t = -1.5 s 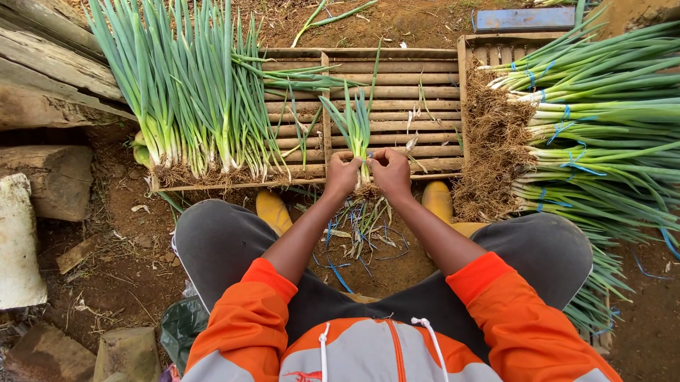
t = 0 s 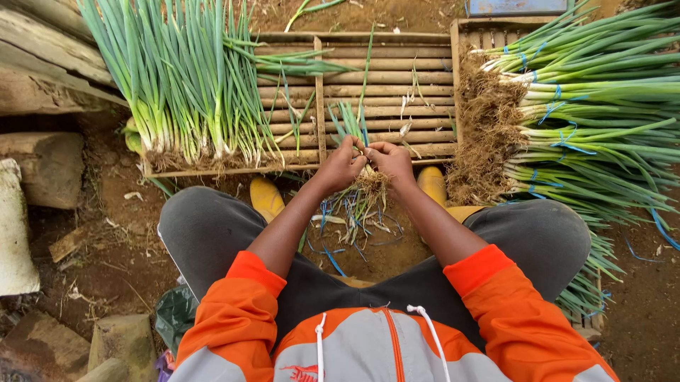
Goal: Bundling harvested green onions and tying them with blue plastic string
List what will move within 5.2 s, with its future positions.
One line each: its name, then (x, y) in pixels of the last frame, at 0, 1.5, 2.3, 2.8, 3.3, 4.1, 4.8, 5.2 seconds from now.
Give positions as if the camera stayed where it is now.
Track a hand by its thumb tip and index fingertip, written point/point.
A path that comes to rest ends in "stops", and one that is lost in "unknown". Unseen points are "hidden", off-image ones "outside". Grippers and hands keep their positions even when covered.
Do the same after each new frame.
blue plastic string: (365, 140) (365, 144) (363, 142) (356, 166) (353, 166) (353, 165) (356, 168) (353, 160)
left hand: (361, 158)/(362, 149) (321, 133)/(321, 124) (352, 170)/(349, 170) (355, 171)/(351, 172) (352, 163)/(349, 163) (353, 160)/(350, 162) (345, 166)/(345, 168) (340, 160)/(342, 163)
right hand: (366, 147)/(366, 145) (355, 167)/(355, 166) (358, 163)/(355, 165) (363, 168)/(365, 154) (359, 172)/(358, 166) (363, 166)/(360, 167) (368, 166)/(367, 165) (371, 166)/(370, 165)

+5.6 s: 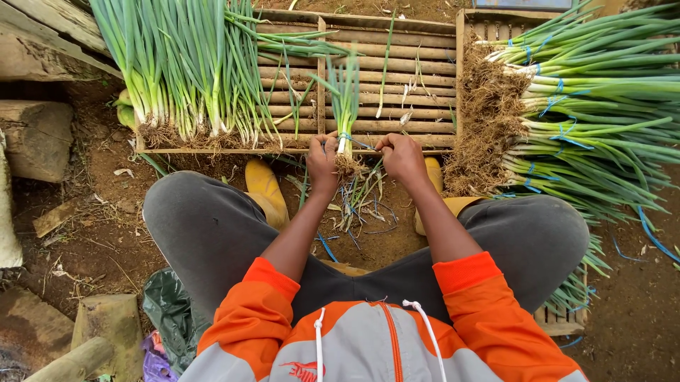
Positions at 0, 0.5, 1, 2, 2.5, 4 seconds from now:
small bunch of green onions: (344, 108) (337, 96) (341, 111) (332, 86) (331, 81) (348, 133)
blue plastic string: (347, 138) (339, 131) (343, 133) (345, 141) (343, 132) (353, 159)
left hand: (331, 137)/(333, 141) (323, 127)/(325, 132) (328, 135)/(330, 139) (330, 137)/(336, 139) (324, 125)/(331, 128) (346, 152)/(343, 155)
right hand: (385, 152)/(376, 152) (379, 148)/(374, 144) (369, 132)/(368, 130) (375, 131)/(374, 127) (385, 164)/(380, 160) (358, 156)/(361, 151)

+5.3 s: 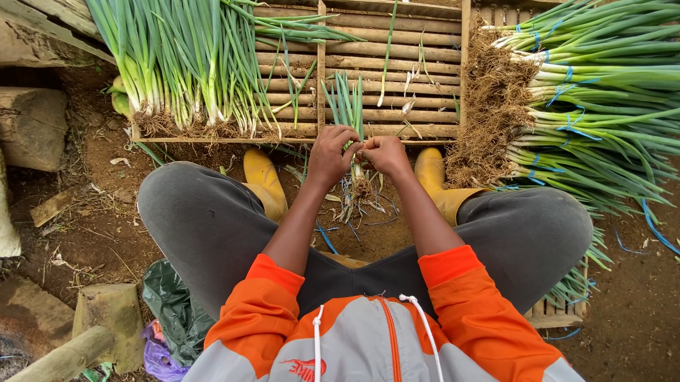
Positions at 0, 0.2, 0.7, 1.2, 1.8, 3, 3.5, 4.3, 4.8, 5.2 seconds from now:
left hand: (360, 141)/(358, 142) (358, 140)/(356, 140) (360, 151)/(360, 145) (354, 151)/(352, 150) (359, 150)/(359, 148) (355, 148)/(354, 150) (354, 149)/(355, 151) (352, 146)/(353, 150) (346, 146)/(348, 149) (362, 157)/(351, 156)
right hand: (359, 154)/(357, 152) (356, 157)/(353, 153) (362, 150)/(360, 147) (360, 147)/(361, 145) (362, 148)/(363, 144) (363, 150)/(375, 144) (364, 155)/(361, 152) stops

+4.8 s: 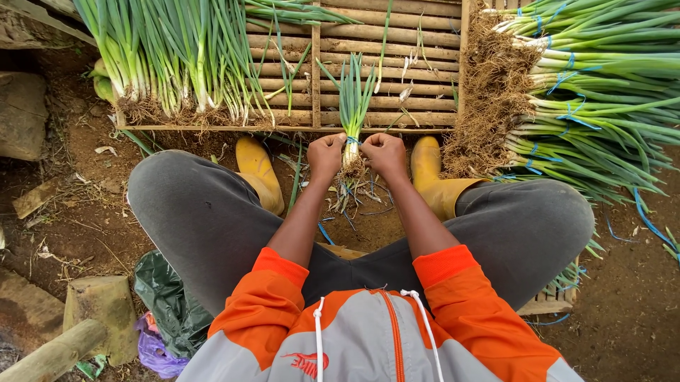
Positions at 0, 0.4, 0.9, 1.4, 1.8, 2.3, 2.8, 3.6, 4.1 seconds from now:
small bunch of green onions: (353, 112) (349, 114) (405, 102) (489, 93) (572, 115) (607, 155) (588, 182) (565, 189) hidden
blue plastic string: (353, 140) (345, 145) (372, 176) (413, 149) (497, 145) (534, 160) (526, 179) (526, 186) hidden
left hand: (343, 137)/(344, 139) (359, 148)/(347, 147) (370, 191)/(365, 158) (398, 178)/(379, 168) (466, 168)/(448, 160) (507, 174)/(490, 152) (500, 187)/(487, 167) (456, 211)/(451, 208) (344, 182)/(341, 181)
right hand: (364, 148)/(362, 146) (364, 147)/(362, 146) (369, 120)/(373, 126) (464, 80)/(465, 80) (661, 62)/(658, 71) outside outside outside unknown

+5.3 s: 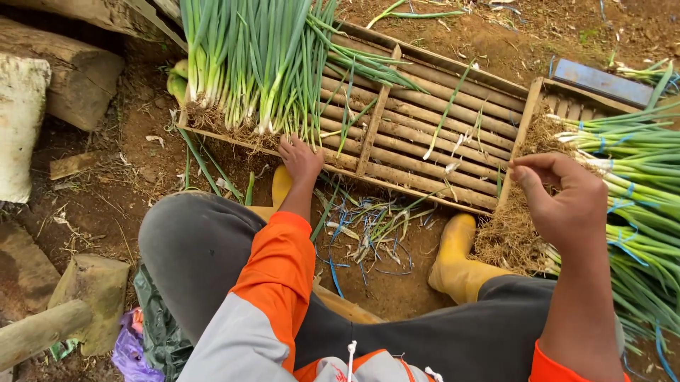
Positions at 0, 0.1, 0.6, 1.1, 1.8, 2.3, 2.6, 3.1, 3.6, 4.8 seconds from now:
bunch of thin green onions: (308, 95) (308, 95) (310, 93) (329, 97) (445, 91) (499, 96) (502, 84) (456, 52) (442, 63) (423, 77)
left hand: (323, 149)/(293, 135) (322, 151)/(297, 136) (322, 144)/(302, 135) (347, 137)/(332, 141) (448, 179)/(429, 167) (454, 202)/(450, 192) (450, 181)/(442, 171) (439, 124)/(424, 127) (438, 106)/(423, 117) (430, 107)/(421, 110)
right hand: (520, 170)/(517, 166) (515, 168)/(513, 163) (511, 164)/(510, 156) (506, 171)/(503, 159) (446, 178)/(467, 159) (457, 135)/(462, 141) (458, 127)/(461, 123) (467, 120)/(461, 112) (429, 139)/(447, 113) (438, 140)/(438, 132)

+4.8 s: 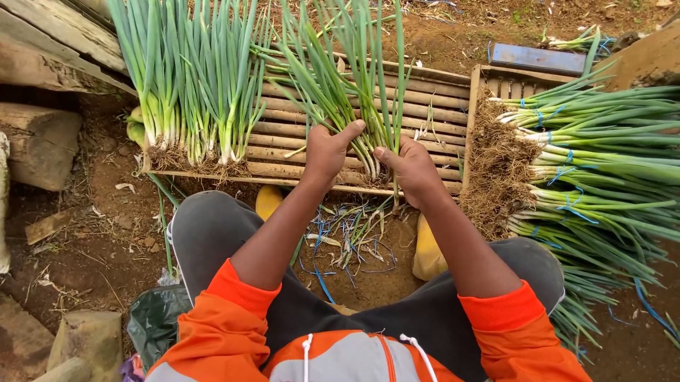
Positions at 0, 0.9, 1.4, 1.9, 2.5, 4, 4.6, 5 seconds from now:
bunch of thin green onions: (351, 95) (346, 96) (328, 98) (313, 99) (367, 91) (358, 105) (324, 102) (328, 103)
left hand: (363, 122)/(357, 125) (361, 116)/(347, 123) (304, 90)/(286, 94) (237, 65)/(247, 52) (376, 134)/(371, 125) (382, 142)/(370, 143) (354, 120)/(358, 137) (357, 121)/(368, 139)
right hand: (377, 149)/(375, 142) (375, 150)/(374, 138) (366, 163)/(360, 150) (371, 151)/(364, 157) (379, 140)/(376, 165) (376, 155)/(372, 130) (422, 169)/(402, 154) (430, 165)/(410, 149)

